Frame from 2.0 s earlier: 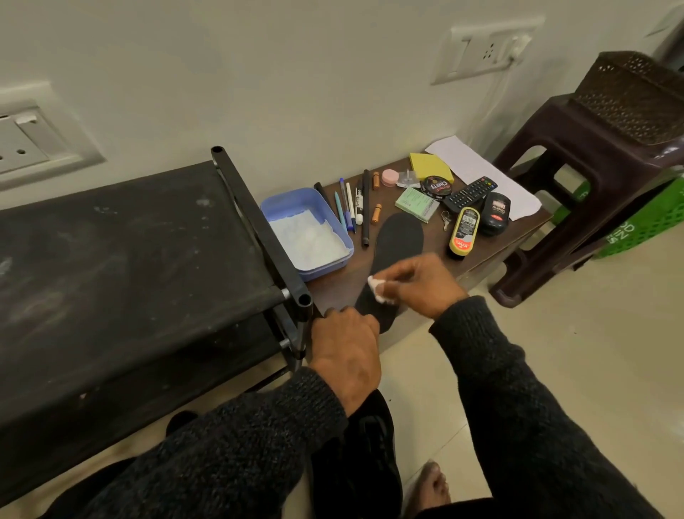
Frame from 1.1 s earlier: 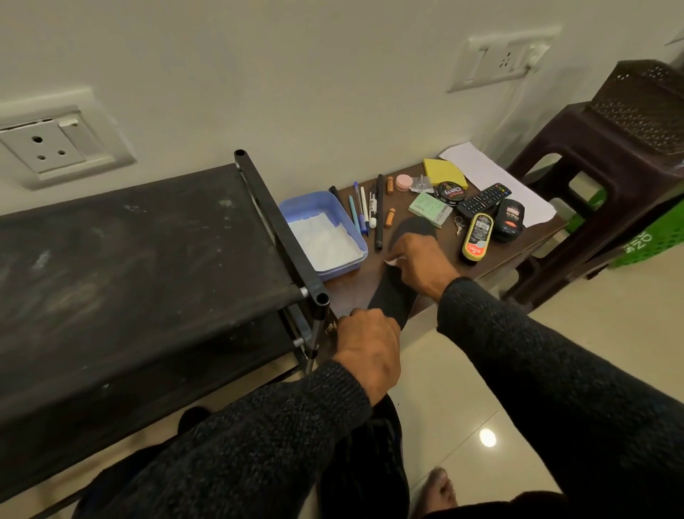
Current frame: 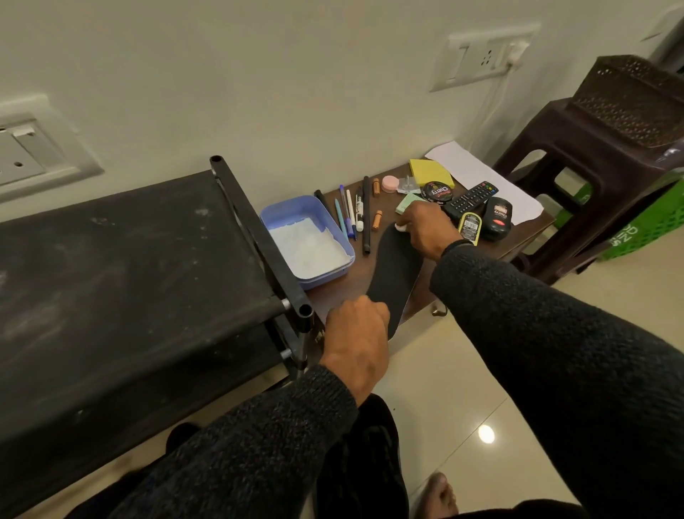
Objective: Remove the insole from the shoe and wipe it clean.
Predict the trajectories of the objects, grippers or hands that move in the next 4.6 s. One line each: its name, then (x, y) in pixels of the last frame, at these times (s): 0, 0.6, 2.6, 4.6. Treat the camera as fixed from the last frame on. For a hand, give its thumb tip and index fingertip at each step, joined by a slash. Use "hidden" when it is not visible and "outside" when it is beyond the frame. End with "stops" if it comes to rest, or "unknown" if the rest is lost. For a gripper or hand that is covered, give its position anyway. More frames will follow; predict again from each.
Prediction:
plain black insole: (393, 276) (402, 275) outside (268, 483)
crumpled white wipe: (401, 226) (393, 306) outside outside
left hand: (372, 333)/(375, 314) (369, 323)/(371, 317) outside (250, 498)/(239, 512)
right hand: (411, 229)/(404, 225) (400, 319)/(394, 311) outside outside

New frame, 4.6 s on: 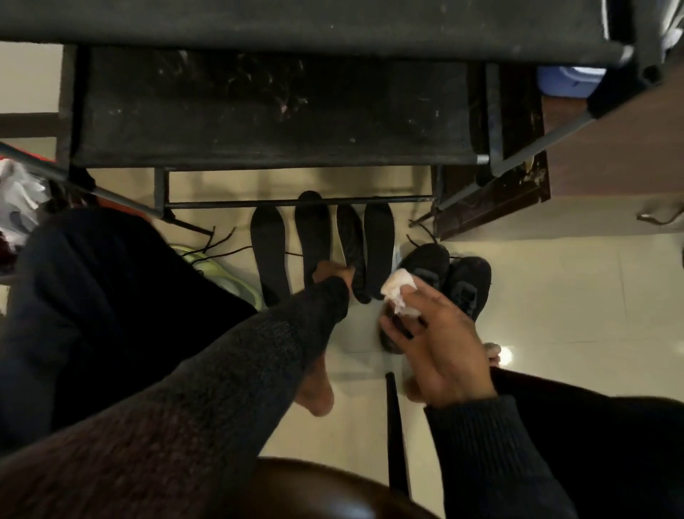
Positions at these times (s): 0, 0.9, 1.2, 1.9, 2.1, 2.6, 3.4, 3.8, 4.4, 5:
black insole with zigzag marks: (352, 250) (276, 345) (213, 219) (280, 154) (293, 155) (310, 164) (302, 154) (303, 155) (303, 153) (362, 146)
crumpled white wipe: (399, 290) (330, 335) (234, 190) outside outside outside outside outside outside outside
left hand: (356, 270)/(341, 275) (241, 392)/(246, 354) (181, 204)/(230, 165) (223, 87)/(193, 28) (208, 19)/outside (236, 34)/outside (237, 76)/outside (238, 64)/outside (241, 55)/outside (273, 39)/outside
right hand: (403, 294)/(402, 280) (344, 368)/(361, 292) (252, 207)/(240, 153) outside outside outside outside outside outside outside

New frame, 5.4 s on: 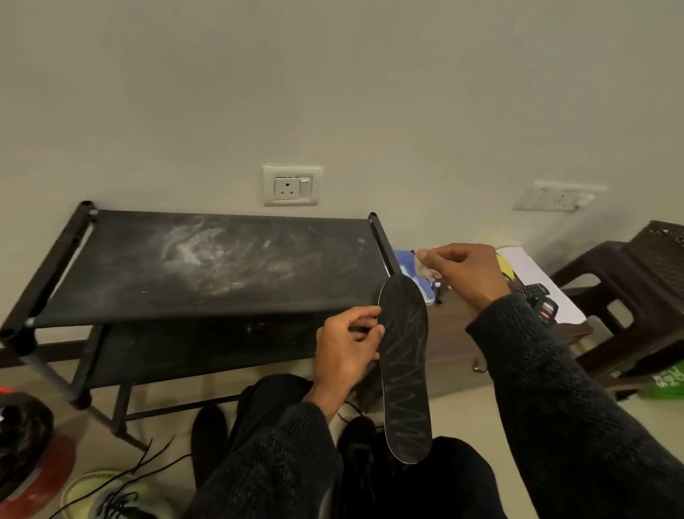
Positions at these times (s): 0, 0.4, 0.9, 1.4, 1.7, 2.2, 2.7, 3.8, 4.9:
black insole with zigzag marks: (405, 367) (419, 365) (419, 365) (418, 364) (416, 368) (414, 368) (402, 357) (414, 356) (410, 358)
crumpled white wipe: (425, 264) (420, 294) (408, 279) (409, 278) (398, 297) (403, 287) (407, 278) (420, 303) (404, 300)
left hand: (381, 327)/(379, 307) (398, 319)/(392, 299) (396, 318)/(388, 298) (396, 316)/(389, 298) (395, 315)/(387, 300) (394, 315)/(386, 301) (388, 310)/(382, 298) (393, 306)/(430, 329) (407, 399)/(399, 393)
right hand: (425, 257)/(425, 260) (420, 295)/(419, 285) (419, 280)/(409, 281) (419, 280)/(409, 277) (408, 300)/(396, 295) (404, 307)/(393, 303) (420, 275)/(410, 276) (423, 305)/(416, 298) (406, 304)/(409, 313)

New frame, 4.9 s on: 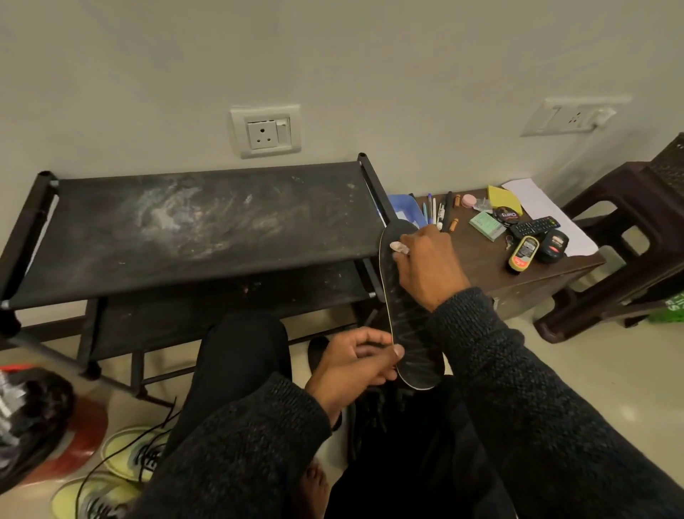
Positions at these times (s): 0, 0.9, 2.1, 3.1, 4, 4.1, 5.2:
black insole with zigzag marks: (407, 307) (405, 303) (470, 300) (448, 279) stops
crumpled white wipe: (400, 247) (376, 270) (490, 283) (458, 269) (434, 284) (436, 274) (468, 265)
left hand: (405, 348)/(398, 343) (394, 341)/(390, 336) (460, 326)/(460, 325) (433, 320)/(437, 313) (432, 312)/(438, 301) (430, 315)/(435, 303) (433, 318)/(451, 291)
right hand: (403, 251)/(406, 260) (385, 270)/(381, 273) (491, 277)/(495, 274) (463, 270)/(459, 266) (439, 282)/(437, 285) (440, 272)/(439, 273) (473, 266)/(468, 261)

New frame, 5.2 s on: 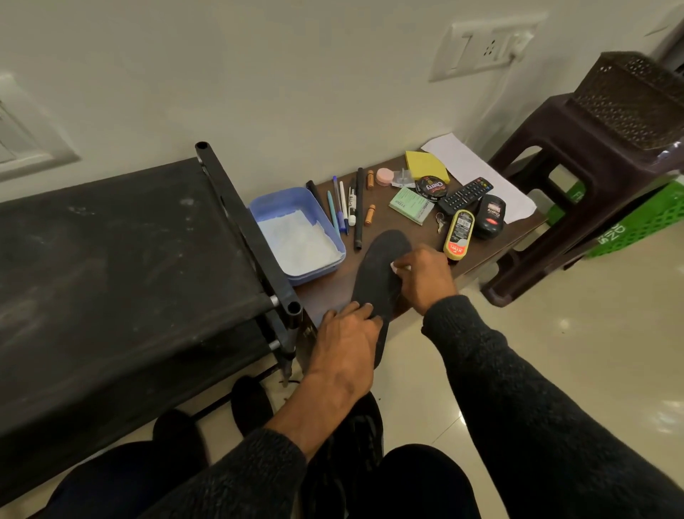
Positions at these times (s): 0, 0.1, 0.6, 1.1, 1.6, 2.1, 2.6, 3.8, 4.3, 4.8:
crumpled white wipe: (395, 266) (387, 283) (391, 265) (392, 258) (390, 242) (380, 266) (361, 271) (388, 239) (383, 235) (386, 293)
left hand: (362, 356)/(379, 311) (363, 351)/(380, 312) (366, 344)/(380, 311) (364, 352)/(379, 313) (364, 366)/(377, 316) (363, 348)/(380, 311) (369, 344)/(381, 317) (360, 368)/(381, 313) (361, 369)/(379, 312) (353, 359)/(377, 310)
right hand: (402, 268)/(395, 261) (391, 285)/(385, 279) (398, 268)/(393, 259) (399, 260)/(393, 255) (395, 244)/(390, 238) (389, 268)/(382, 262) (371, 274)/(364, 268) (397, 242)/(389, 233) (384, 235)/(385, 233) (393, 295)/(387, 287)

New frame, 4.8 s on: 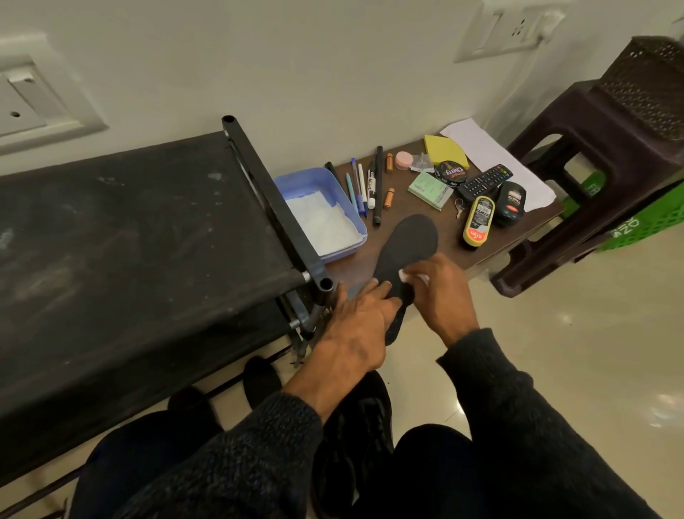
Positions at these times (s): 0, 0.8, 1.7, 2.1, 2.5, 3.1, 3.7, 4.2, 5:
black insole with zigzag marks: (401, 270) (406, 252) (405, 252) (405, 255) (406, 252) (405, 254) (408, 256) (410, 253) (412, 248)
crumpled white wipe: (406, 276) (381, 294) (377, 251) (388, 257) (363, 289) (378, 280) (417, 259) (368, 290) (361, 294)
left hand: (374, 340)/(398, 293) (370, 326)/(374, 314) (367, 330)/(372, 312) (359, 370)/(374, 299) (373, 354)/(374, 311) (378, 348)/(364, 289) (385, 346)/(374, 295) (386, 346)/(376, 307) (395, 347)/(383, 311)
right hand: (414, 279)/(407, 270) (388, 303)/(381, 299) (383, 254)/(378, 248) (395, 259)/(388, 254) (371, 291)/(364, 287) (387, 284)/(377, 275) (424, 261)/(418, 253) (378, 289)/(369, 285) (364, 289)/(357, 285)

